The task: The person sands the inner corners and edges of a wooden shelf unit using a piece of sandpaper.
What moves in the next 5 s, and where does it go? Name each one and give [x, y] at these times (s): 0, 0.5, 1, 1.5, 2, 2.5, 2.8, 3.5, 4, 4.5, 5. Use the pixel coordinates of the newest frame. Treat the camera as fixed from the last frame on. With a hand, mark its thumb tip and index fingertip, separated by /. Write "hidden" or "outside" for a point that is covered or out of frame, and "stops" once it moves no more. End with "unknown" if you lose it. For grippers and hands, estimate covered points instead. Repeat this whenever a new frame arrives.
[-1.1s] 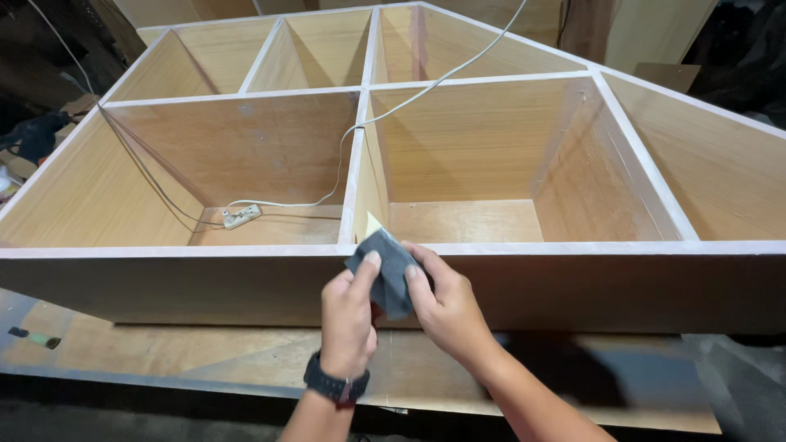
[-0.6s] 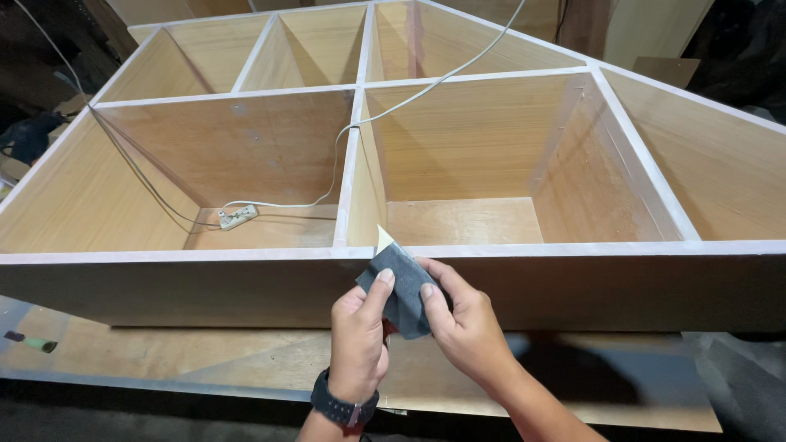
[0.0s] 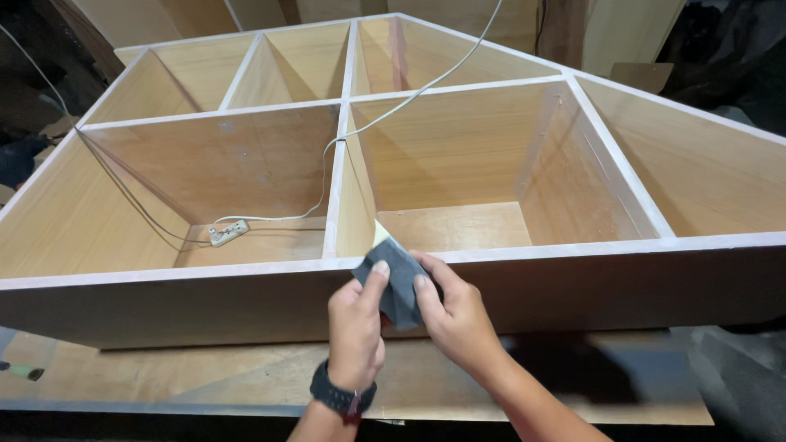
folded dark gray sandpaper: [395, 277] [400, 291] [377, 271] [371, 287] [350, 280] [332, 281] [323, 275] [314, 274] [328, 293] [335, 296] [314, 277]
left hand: [384, 266]/[394, 282] [387, 274]/[399, 281] [368, 262]/[378, 274] [357, 274]/[369, 277] [340, 267]/[350, 280] [324, 270]/[335, 276] [314, 264]/[325, 272] [307, 266]/[317, 277] [315, 280]/[330, 277] [317, 285]/[334, 288] [307, 272]/[315, 288]
right hand: [421, 280]/[406, 260] [422, 288]/[406, 266] [402, 274]/[389, 255] [392, 287]/[377, 266] [374, 279]/[360, 260] [358, 280]/[345, 266] [347, 273]/[332, 260] [339, 273]/[322, 259] [352, 287]/[337, 272] [353, 288]/[339, 272] [340, 275]/[327, 261]

